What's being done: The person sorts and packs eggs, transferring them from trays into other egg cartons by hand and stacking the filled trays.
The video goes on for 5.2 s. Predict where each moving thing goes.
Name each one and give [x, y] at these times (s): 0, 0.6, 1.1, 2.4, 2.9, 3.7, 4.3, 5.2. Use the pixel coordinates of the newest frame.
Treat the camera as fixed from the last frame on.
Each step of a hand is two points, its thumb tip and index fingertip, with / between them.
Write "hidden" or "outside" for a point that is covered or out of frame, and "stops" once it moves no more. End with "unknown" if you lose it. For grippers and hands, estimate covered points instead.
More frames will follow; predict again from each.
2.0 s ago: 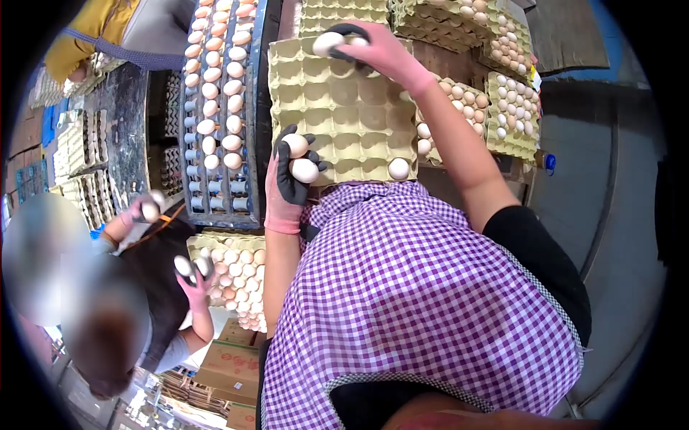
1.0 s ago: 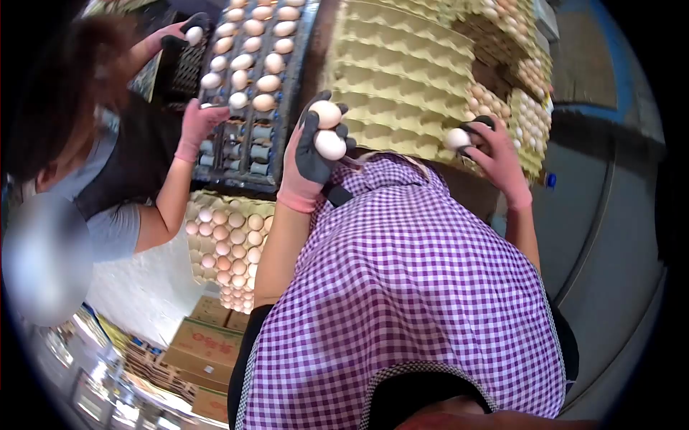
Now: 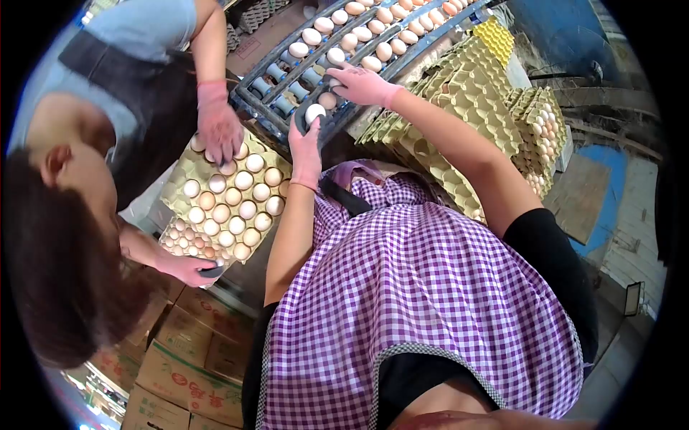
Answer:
empty green pulp egg tray: [447, 124] [447, 124] [462, 140] [487, 137] [560, 122] [484, 81] [479, 85] [479, 85]
white egg: [314, 113] [322, 62] hidden hidden hidden hidden hidden hidden
pale egg: hidden [370, 30] [542, 150] hidden hidden hidden hidden hidden
left hand: [321, 118]/[311, 104] [332, 66]/[312, 51] [443, 143]/[434, 104] [462, 162]/[450, 116] [442, 145]/[438, 118] [445, 144]/[439, 116] [458, 98]/[438, 67] [441, 91]/[431, 77]
right hand: [335, 90]/[327, 71] [366, 43]/[366, 29] [550, 152]/[546, 146] [445, 210]/[473, 189] [528, 168]/[548, 155] [473, 108]/[481, 93] [486, 98]/[484, 92] [494, 99]/[485, 88]

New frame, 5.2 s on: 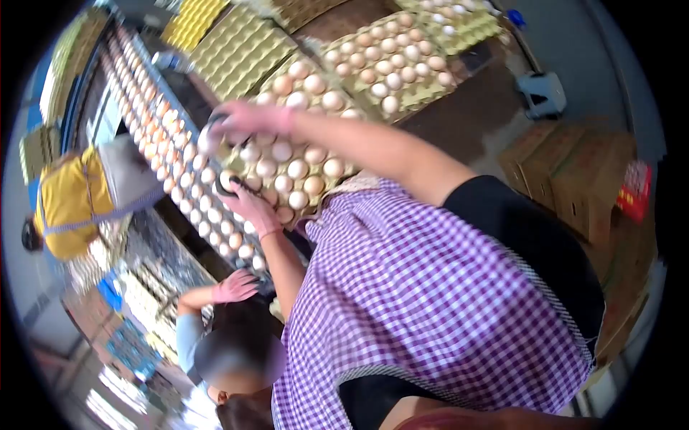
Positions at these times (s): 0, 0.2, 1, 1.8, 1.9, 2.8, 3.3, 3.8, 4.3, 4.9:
pair of pinkish white eggs: [212, 137] [268, 99] [388, 127] [441, 90] [441, 90] [371, 87] hidden hidden hidden hidden
brown egg: [228, 180] [222, 208] hidden [257, 139] [285, 138] [373, 141] [344, 204] [312, 196] [351, 176] [387, 115]
large cream egg: [251, 118] [251, 118] hidden [261, 108] [285, 106] [347, 117] [314, 194] [285, 184] [338, 163] [306, 187]
tan egg: [346, 154] [346, 154] [346, 154] [346, 154] [346, 154] [346, 154] [346, 154] [335, 166] [370, 173] [378, 115]
left hand: [230, 181]/[221, 181] [232, 199]/[218, 195] [249, 93]/[242, 87] [252, 117]/[255, 106] [282, 115]/[283, 105] [344, 129]/[355, 109] [316, 209]/[316, 187] [288, 203]/[292, 180] [345, 181]/[329, 165] [302, 202]/[309, 179]
right hand: [216, 133]/[212, 128] [259, 85]/[242, 89] [392, 104]/[372, 97] [444, 75]/[427, 69] [443, 77]/[428, 71] [373, 92]/[366, 78] [343, 113]/[333, 102] [347, 175]/[335, 162] [362, 186]/[352, 157] [379, 119]/[379, 104]

